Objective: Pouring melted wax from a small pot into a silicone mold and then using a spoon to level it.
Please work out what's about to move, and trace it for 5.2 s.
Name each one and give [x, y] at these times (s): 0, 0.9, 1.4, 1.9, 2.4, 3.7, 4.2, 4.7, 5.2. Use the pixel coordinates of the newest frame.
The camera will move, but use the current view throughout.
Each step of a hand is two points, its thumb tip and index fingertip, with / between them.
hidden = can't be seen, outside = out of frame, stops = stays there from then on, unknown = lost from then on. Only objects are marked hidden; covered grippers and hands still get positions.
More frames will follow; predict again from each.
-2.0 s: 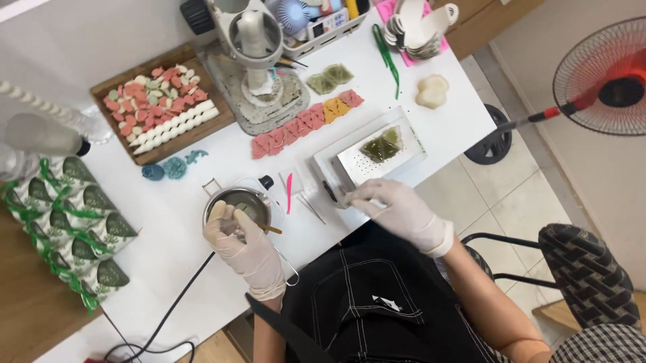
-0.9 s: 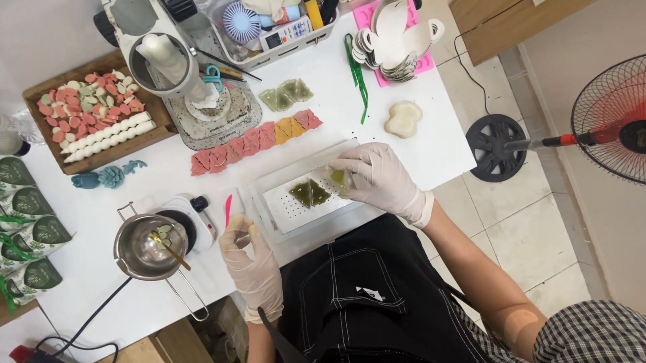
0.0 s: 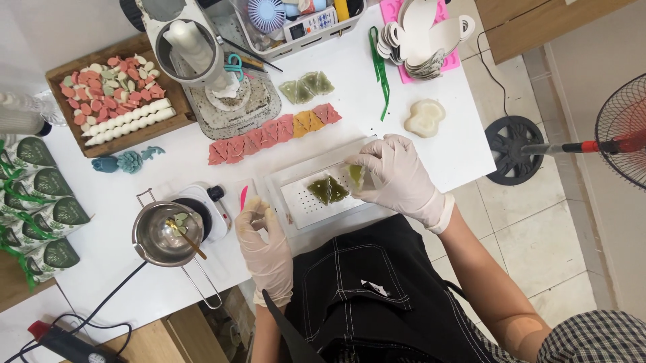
pale green triangular silicone mold: [356, 174] [351, 174] [344, 187] stops
left hand: [271, 213]/[258, 201] [256, 213]/[244, 202] [273, 231]/[269, 221] [296, 218]/[291, 201] [292, 204]/[293, 201] [300, 200]/[292, 199] [289, 202]/[285, 194] [296, 206]/[294, 191] [321, 201]/[323, 186]
right hand: [355, 191]/[349, 159] [360, 196]/[349, 152] [396, 138]/[389, 122] [393, 138]/[385, 126] [394, 138]/[386, 128] [392, 139]/[383, 132] [394, 139]/[385, 133] [363, 191]/[349, 176] [351, 207]/[345, 194]

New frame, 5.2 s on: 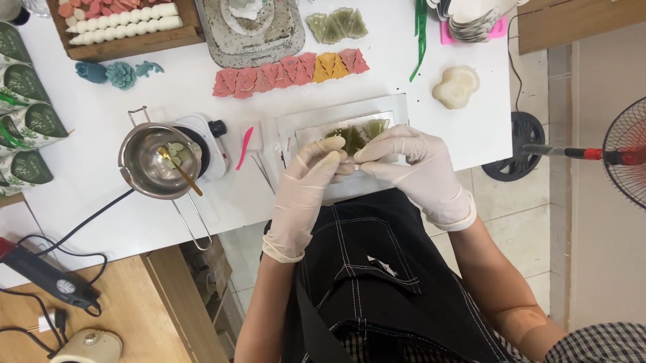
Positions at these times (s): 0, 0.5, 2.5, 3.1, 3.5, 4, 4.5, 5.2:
gold spoon: [181, 171] [181, 171] [181, 171] [181, 171] [181, 171] [181, 171] [181, 171] [165, 152]
left hand: [335, 159]/[339, 144] [304, 147]/[310, 137] [308, 151]/[315, 141] [306, 150]/[314, 143] [281, 152]/[288, 143] [140, 211]/[138, 198] [99, 296]/[85, 284] outside
right hand: [367, 170]/[364, 156] [391, 126]/[393, 115] [382, 125]/[384, 118] [396, 122]/[397, 111] [435, 101]/[437, 91] [464, 97]/[468, 84] [195, 202]/[209, 175] [182, 149]/[181, 143]

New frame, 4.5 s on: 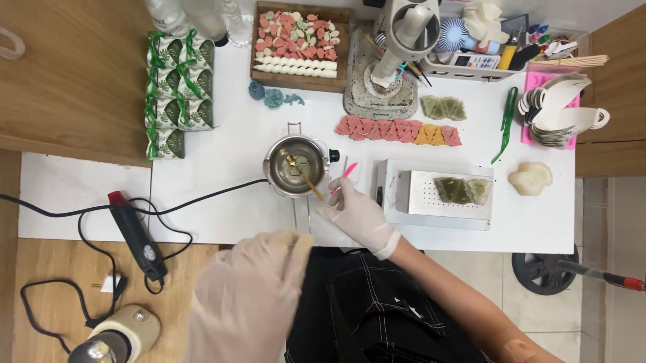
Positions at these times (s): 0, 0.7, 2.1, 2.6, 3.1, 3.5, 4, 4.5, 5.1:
gold spoon: [305, 177] [294, 165] [304, 153] stops
pink plastic spatula: [346, 173] [346, 173] [339, 159] [343, 158] [330, 167] [330, 168] [326, 171] [325, 175] [313, 165]
left hand: [301, 248]/[284, 239] [283, 288]/[254, 285] [270, 201]/[288, 211] [275, 193]/[295, 205] [277, 194]/[295, 207] [274, 194]/[290, 213] stops
right hand: [319, 208]/[332, 189] [309, 165]/[308, 160] [343, 168]/[346, 163] [349, 161]/[341, 162] [335, 173]/[332, 168] [332, 175]/[334, 167] [330, 176]/[333, 171] [328, 179]/[332, 181] [322, 175]/[317, 166]

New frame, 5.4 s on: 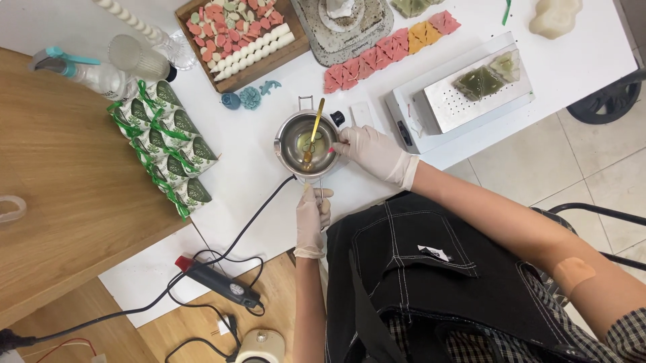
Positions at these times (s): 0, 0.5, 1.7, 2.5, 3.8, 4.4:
small steel melting pot: [308, 144] [308, 144] [308, 143] [308, 142] [284, 139] [286, 137]
pink plastic spatula: [333, 150] [343, 149] [335, 137] [348, 143] hidden [310, 124]
left hand: [308, 186]/[329, 194] [309, 186]/[329, 194] [310, 185]/[330, 193] [308, 183]/[330, 193] [296, 177]/[326, 187] [298, 176]/[327, 188]
right hand: [336, 151]/[342, 146] [356, 152]/[354, 144] [345, 142]/[337, 134] [365, 144]/[353, 137] [302, 114]/[310, 100] [315, 115]/[322, 108]

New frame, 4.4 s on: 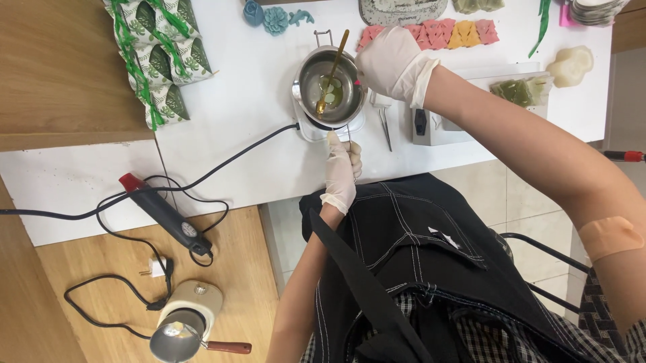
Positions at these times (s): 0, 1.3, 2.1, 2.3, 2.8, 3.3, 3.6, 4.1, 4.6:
pink plastic spatula: [358, 83] [361, 90] [363, 82] [363, 83] [358, 84] [384, 86] [366, 126] [383, 109] [403, 97]
left hand: [329, 133]/[355, 155] [322, 132]/[348, 155] [323, 130]/[348, 154] [322, 131]/[348, 154] [322, 132]/[347, 155] [317, 133]/[342, 155] [315, 131]/[338, 155] [312, 132]/[328, 156] [314, 129]/[334, 157]
right hand: [368, 75]/[378, 70] [379, 94]/[377, 83] [369, 76]/[379, 79] [369, 77]/[380, 80] [368, 88]/[374, 81] [393, 98]/[389, 96] [372, 134]/[367, 134] [384, 116]/[385, 109] [394, 102]/[421, 79]

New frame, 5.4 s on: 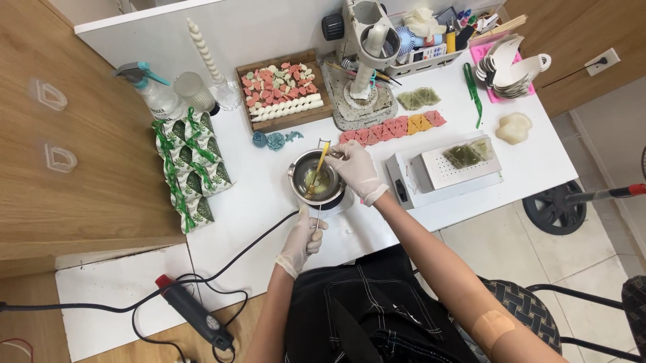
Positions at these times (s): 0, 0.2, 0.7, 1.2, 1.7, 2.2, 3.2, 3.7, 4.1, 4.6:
small steel melting pot: [317, 177] [314, 177] [310, 177] [310, 177] [304, 173] [302, 172] [307, 171] stops
gold spoon: [319, 166] [315, 167] [301, 165] [305, 164] [323, 165] [321, 165] [325, 176] [326, 183] stops
pink plastic spatula: [357, 174] [349, 177] [327, 188] stops
right hand: [327, 158]/[331, 149] [311, 158]/[321, 150] [301, 152]/[306, 147] [289, 156]/[293, 151] [333, 159]/[333, 157] [338, 166]/[332, 165] [339, 193]/[335, 181] [340, 201]/[336, 188] stops

